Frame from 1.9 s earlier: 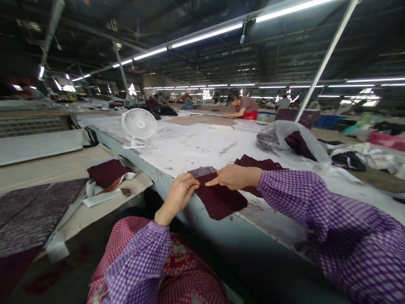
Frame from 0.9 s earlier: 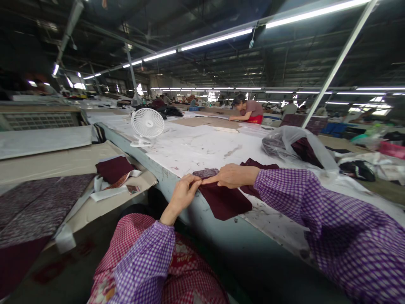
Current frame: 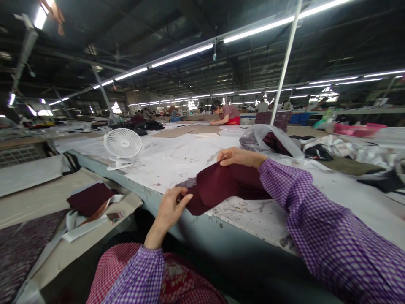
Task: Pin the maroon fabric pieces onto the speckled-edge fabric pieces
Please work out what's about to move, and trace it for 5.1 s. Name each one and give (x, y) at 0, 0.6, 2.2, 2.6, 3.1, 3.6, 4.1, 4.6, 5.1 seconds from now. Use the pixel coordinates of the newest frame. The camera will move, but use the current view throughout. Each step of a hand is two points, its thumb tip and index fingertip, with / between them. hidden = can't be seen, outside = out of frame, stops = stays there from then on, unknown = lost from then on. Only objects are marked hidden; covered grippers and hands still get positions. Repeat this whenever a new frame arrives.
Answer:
maroon fabric piece: (218, 183) (246, 169) stops
maroon fabric piece: (195, 201) (204, 193) (135, 179) (207, 203) (205, 214) (208, 207) (208, 210) (207, 208) (206, 205)
left hand: (192, 196)/(189, 194) (199, 208)/(202, 205) (137, 183)/(138, 188) (204, 207)/(213, 204) (191, 190)/(194, 191) (200, 190)/(204, 188) (201, 189)/(207, 189) (200, 189)/(205, 186) (200, 186)/(202, 182)
right hand: (221, 169)/(218, 167) (242, 162)/(239, 161) (199, 193)/(200, 191) (205, 191)/(200, 185) (210, 192)/(198, 181) (214, 182)/(210, 183) (212, 185)/(208, 186) (211, 183)/(208, 185) (211, 176)/(207, 178)

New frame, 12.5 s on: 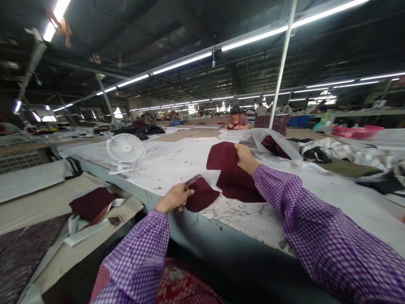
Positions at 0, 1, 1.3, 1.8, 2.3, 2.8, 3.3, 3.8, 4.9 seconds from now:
maroon fabric piece: (223, 157) (196, 198) (191, 197) (186, 194) (192, 199) (207, 201) (210, 207) (210, 209) (211, 210)
left hand: (195, 191)/(191, 199) (181, 202)/(180, 193) (175, 199)/(172, 188) (173, 195)/(168, 184) (176, 197)/(173, 188) (183, 168)/(189, 180) (200, 192)/(206, 189) stops
right hand: (230, 145)/(231, 147) (192, 183)/(188, 178) (202, 160)/(194, 171) (200, 161)/(192, 171) (197, 183)/(193, 173) (204, 186)/(194, 177) (212, 186)/(207, 185) (213, 184)/(208, 186) (210, 188)/(210, 190)

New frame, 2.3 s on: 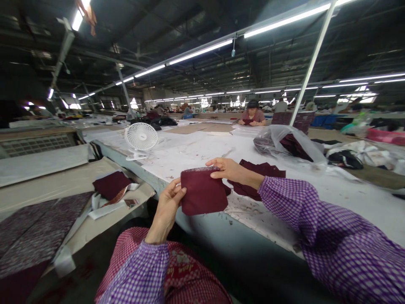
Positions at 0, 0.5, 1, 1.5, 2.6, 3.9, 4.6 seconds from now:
maroon fabric piece: (203, 191) (218, 194) (220, 201) (220, 202) (221, 204) (219, 201) (218, 201)
left hand: (189, 187)/(185, 179) (197, 159)/(202, 172) (211, 186)/(217, 183) (211, 185)/(216, 184) (212, 185)/(217, 186) (201, 190)/(204, 192) (193, 192)/(197, 193)
right hand: (210, 176)/(206, 166) (217, 179)/(207, 170) (223, 181)/(218, 179) (225, 179)/(219, 180) (221, 183)/(220, 184) (223, 186)/(208, 188) (220, 184)/(202, 190)

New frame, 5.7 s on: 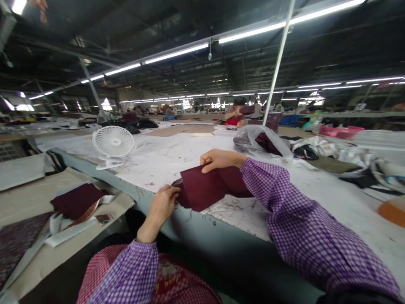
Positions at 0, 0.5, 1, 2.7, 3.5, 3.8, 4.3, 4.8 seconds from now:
maroon fabric piece: (203, 187) (237, 174) (235, 169) stops
maroon fabric piece: (182, 198) (182, 198) (195, 189) (173, 181) (203, 141) (191, 157) (193, 202) (192, 199)
left hand: (176, 194)/(182, 193) (202, 202)/(197, 196) (183, 188)/(186, 192) (196, 196)/(197, 190) (199, 193)/(197, 184) (165, 178)/(175, 175) (177, 198)/(174, 181) (176, 173)/(179, 177)
right hand: (202, 173)/(203, 171) (236, 163)/(234, 162) (212, 163)/(210, 167) (162, 175)/(156, 171) (207, 128)/(207, 131) (188, 145)/(190, 146) (191, 185)/(185, 171) (193, 185)/(182, 168)

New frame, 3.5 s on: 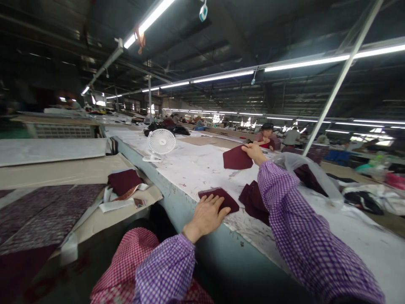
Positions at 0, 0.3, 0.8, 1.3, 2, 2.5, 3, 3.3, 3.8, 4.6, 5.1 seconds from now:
maroon fabric piece: (237, 158) (227, 170) (220, 214) (220, 211) (220, 216) (220, 217) (222, 217) (221, 217) stops
left hand: (228, 207)/(225, 198) (204, 183)/(209, 183) (210, 205)/(207, 188) (215, 181)/(213, 186) (220, 198)/(224, 197) (220, 198)/(224, 197) (221, 198)/(224, 201) (221, 198)/(225, 200) (210, 199)/(214, 201) (205, 199)/(207, 202) (201, 197)/(204, 200)
right hand: (244, 147)/(243, 149) (228, 159)/(228, 160) (223, 197)/(217, 181) (226, 197)/(216, 178) (233, 194)/(227, 194) (231, 197)/(227, 197) (229, 200)/(228, 200) (232, 195)/(225, 195) (232, 200)/(225, 202) (230, 199)/(212, 200) (226, 198)/(207, 200)

